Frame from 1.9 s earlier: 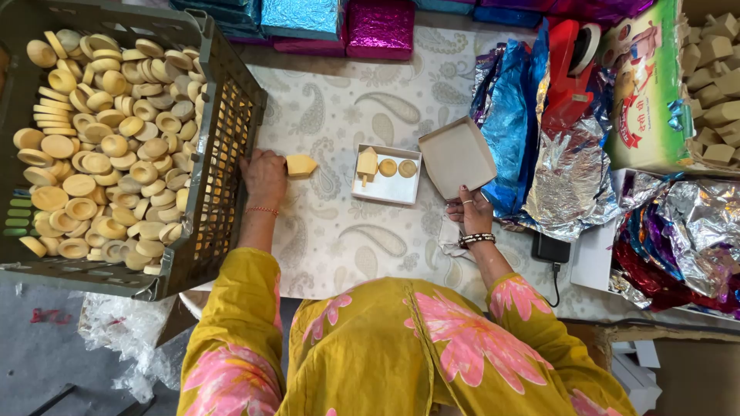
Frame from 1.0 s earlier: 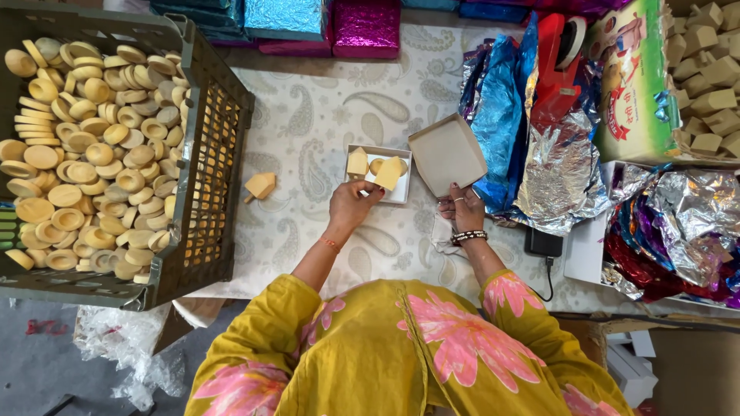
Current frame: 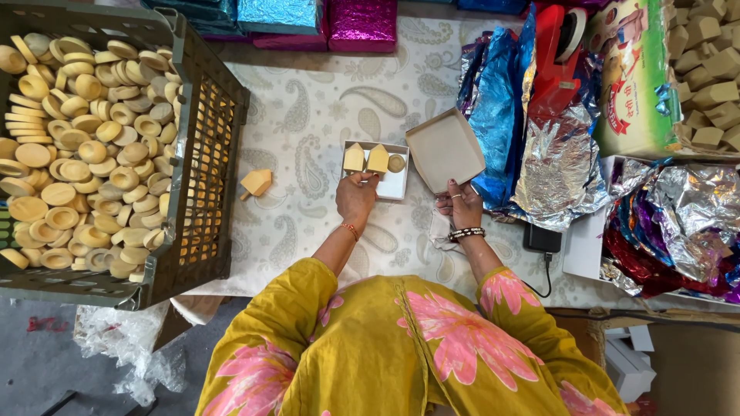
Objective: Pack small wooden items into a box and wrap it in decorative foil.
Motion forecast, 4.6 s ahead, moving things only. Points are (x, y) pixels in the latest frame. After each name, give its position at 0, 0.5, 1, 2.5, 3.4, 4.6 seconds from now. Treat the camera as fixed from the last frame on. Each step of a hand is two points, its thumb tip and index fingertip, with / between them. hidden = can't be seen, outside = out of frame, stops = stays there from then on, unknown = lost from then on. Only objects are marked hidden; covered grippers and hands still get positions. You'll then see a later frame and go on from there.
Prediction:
wooden spinning top: (257, 183) (257, 183) (257, 183) (287, 171) (399, 156) (393, 162)
left hand: (376, 177)/(375, 179) (375, 176)/(376, 181) (370, 187)/(363, 180) (292, 193)/(295, 195) (390, 176)/(385, 180) (391, 181)/(386, 185)

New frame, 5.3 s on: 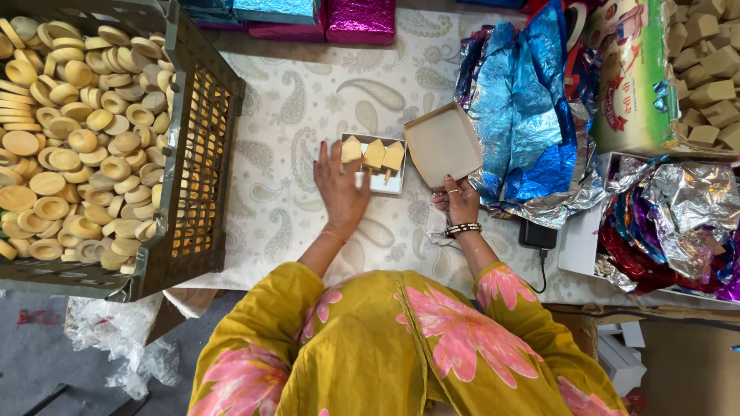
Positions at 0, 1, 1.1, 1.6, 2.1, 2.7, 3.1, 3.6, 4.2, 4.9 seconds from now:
cream floral box lid: (443, 146) (413, 122) (390, 145) (380, 161) (376, 162) stops
left hand: (366, 171)/(362, 162) (340, 179)/(334, 166) (332, 168)/(330, 161) (341, 158)/(333, 145) (347, 160)/(339, 151) (344, 160)/(339, 151) (347, 166)/(336, 153) (349, 164)/(336, 141) (350, 165)/(338, 140) (352, 178)/(336, 150)
right hand: (448, 176)/(442, 182) (426, 158)/(438, 151) (432, 168)/(426, 144) (419, 169)/(408, 151) (415, 174)/(400, 153) (397, 167)/(398, 149) (398, 164)/(398, 146) (399, 160)/(401, 142) (404, 158)/(407, 137) (404, 174)/(406, 159)

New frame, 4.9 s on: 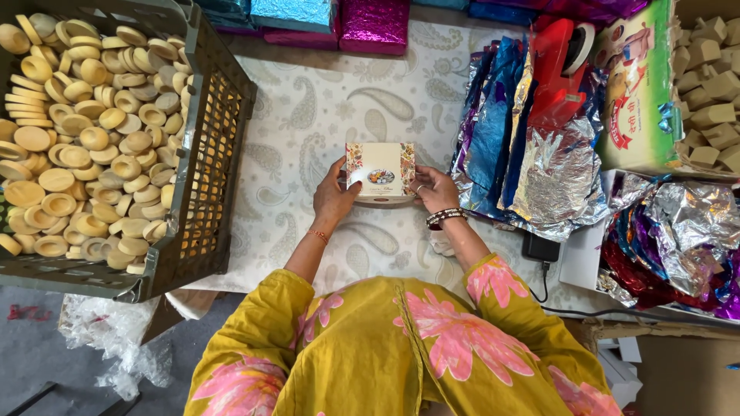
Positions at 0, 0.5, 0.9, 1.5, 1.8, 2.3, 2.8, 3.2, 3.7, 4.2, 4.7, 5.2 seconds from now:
left hand: (360, 186)/(345, 157) (358, 185)/(344, 159) (357, 185)/(345, 158) (358, 184)/(344, 162) (358, 183)/(345, 162) (356, 175)/(342, 153) (355, 172)/(348, 146) (338, 184)/(322, 164) (330, 191)/(323, 172) (332, 191)/(326, 173) stops
right hand: (411, 183)/(413, 168) (411, 183)/(412, 177) (409, 188)/(410, 176) (408, 188)/(412, 175) (410, 189)/(411, 178) (412, 183)/(418, 163) (413, 181)/(419, 155) (452, 183)/(452, 169) (488, 180)/(499, 160) (490, 188)/(504, 172) (501, 197)/(507, 189) (541, 188)/(546, 185)

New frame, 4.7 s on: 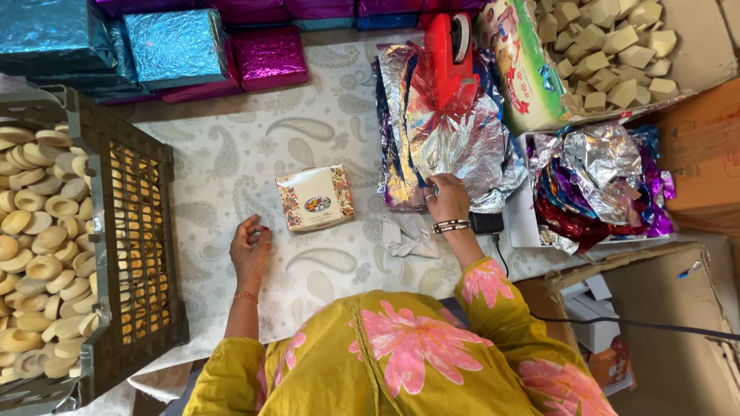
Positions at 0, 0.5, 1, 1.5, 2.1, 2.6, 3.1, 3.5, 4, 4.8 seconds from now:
blue and silver foil sheet: hidden (428, 138) (437, 135) (441, 111) (446, 107) (442, 115) (447, 110) (444, 110) (451, 116) hidden
left hand: (267, 230)/(258, 217) (266, 233)/(260, 219) (272, 235)/(269, 220) (268, 232)/(263, 218) (415, 195)/(421, 179) (438, 178)/(429, 164) (424, 185)/(421, 167) (434, 159)/(437, 143) (422, 141)/(407, 107) (415, 154)/(416, 166)
right hand: (428, 187)/(430, 178) (457, 169)/(460, 165) (451, 174)/(469, 156) (440, 172)/(457, 160) (455, 180)/(469, 158) (456, 175)/(461, 172) (470, 169)/(474, 166) (466, 171)/(470, 169) (485, 170)/(487, 171) (448, 160)/(482, 138)

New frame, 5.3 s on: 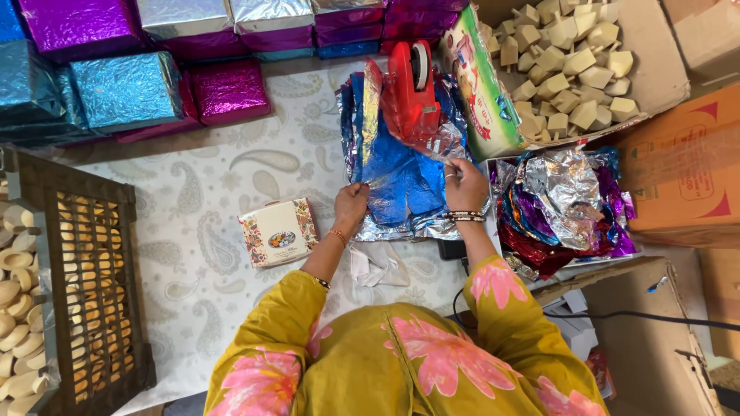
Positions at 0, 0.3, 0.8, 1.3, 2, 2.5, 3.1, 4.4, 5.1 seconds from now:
red tape dispenser: (412, 90) (412, 90) (412, 90) (414, 75) (419, 72) (419, 73) (419, 73) (360, 90) (360, 90)
silver foil sheet: (382, 150) (385, 149) (400, 150) (393, 151) (394, 148) (388, 165) (397, 186) (275, 257) (192, 252)
blue and silver foil sheet: hidden hidden hidden hidden hidden (328, 154) (328, 154) (310, 119) (255, 159)
left hand: (367, 186)/(371, 190) (390, 185)/(396, 178) (391, 180)/(392, 185) (385, 180)/(387, 189) (369, 185)/(372, 191) (363, 214)/(357, 226) (368, 252)/(353, 260) (210, 311)/(215, 308) (181, 314)/(154, 318)
right hand: (447, 166)/(450, 162) (416, 175)/(419, 167) (410, 172)/(408, 169) (406, 114)/(435, 101) (418, 104)/(445, 95) (418, 107)/(443, 96) (417, 113)/(445, 100) (366, 154)/(369, 139) (330, 194)/(327, 172)

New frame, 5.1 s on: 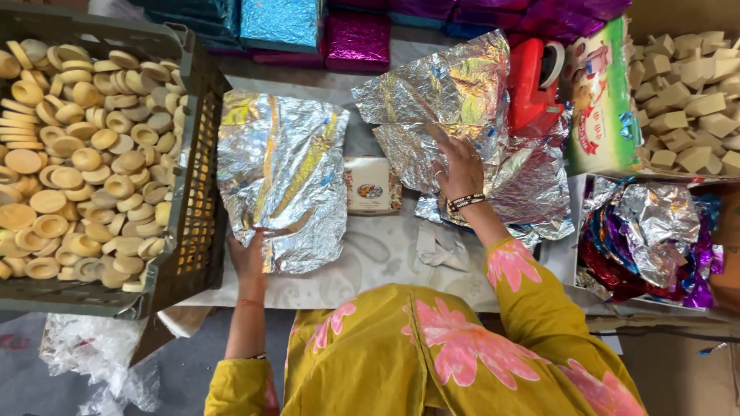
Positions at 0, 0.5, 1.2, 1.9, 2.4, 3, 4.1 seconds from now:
cream floral box lid: (371, 186) (371, 186) (364, 185) (370, 186) (367, 198) (392, 169) (359, 189)
silver foil sheet: (283, 179) (282, 172) (285, 165) (287, 167) (286, 167) (332, 177) (365, 202)
blue and silver foil sheet: (439, 102) (518, 133) stops
left hand: (260, 231)/(234, 227) (317, 209)/(304, 182) (330, 199)/(322, 174) (333, 205)/(330, 180) (330, 208)/(329, 179) (375, 216)/(369, 197) (320, 194)/(300, 174)
right hand: (436, 164)/(441, 143) (409, 184)/(412, 169) (371, 193)/(359, 171) (373, 178)/(379, 155) (375, 195)/(385, 187) (406, 174)/(407, 163) (369, 216)/(369, 182)

